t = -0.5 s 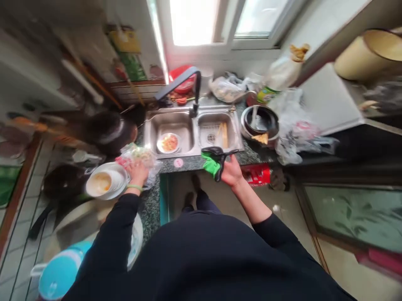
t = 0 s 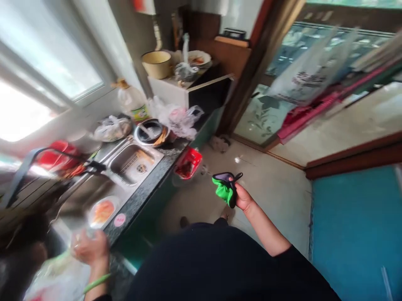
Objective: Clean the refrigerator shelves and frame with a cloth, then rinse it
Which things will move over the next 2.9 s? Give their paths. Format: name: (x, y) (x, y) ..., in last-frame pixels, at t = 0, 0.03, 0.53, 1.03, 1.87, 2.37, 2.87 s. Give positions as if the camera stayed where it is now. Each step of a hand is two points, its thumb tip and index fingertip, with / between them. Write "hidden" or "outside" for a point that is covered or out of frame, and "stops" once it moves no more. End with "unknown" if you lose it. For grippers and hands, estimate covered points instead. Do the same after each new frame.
green and grey cloth: (225, 188) (231, 188) (325, 161) (399, 119) outside outside outside
right hand: (226, 179)/(220, 180) (232, 179)/(226, 180) (343, 154)/(328, 155) outside/(393, 120) outside outside outside/(401, 93)

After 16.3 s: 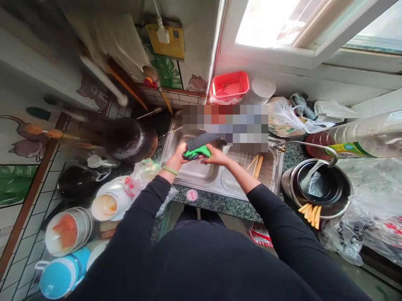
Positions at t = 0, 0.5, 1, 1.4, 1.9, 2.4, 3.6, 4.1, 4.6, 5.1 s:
right hand: (202, 162)/(200, 147) (201, 154)/(205, 155) (201, 157)/(203, 159) (198, 145)/(194, 154) (193, 173)/(197, 170) (194, 157)/(193, 153) (194, 146)/(192, 145) (197, 145)/(195, 144) (205, 149)/(204, 151) (229, 141)/(227, 137)

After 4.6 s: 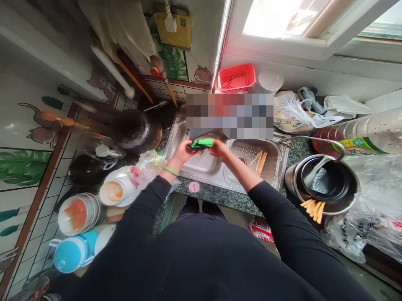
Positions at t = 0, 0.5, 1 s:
left hand: (193, 142)/(193, 141) (196, 141)/(200, 139) (197, 137)/(203, 135)
right hand: (208, 141)/(207, 143) (232, 134)/(230, 130) (225, 137)/(228, 132)

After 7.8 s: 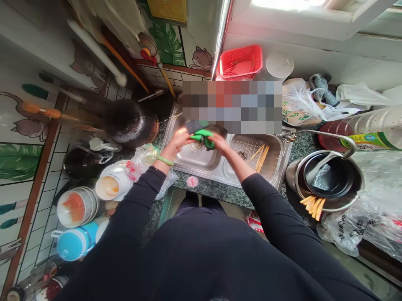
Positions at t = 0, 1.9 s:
left hand: (193, 133)/(192, 132) (201, 145)/(203, 137)

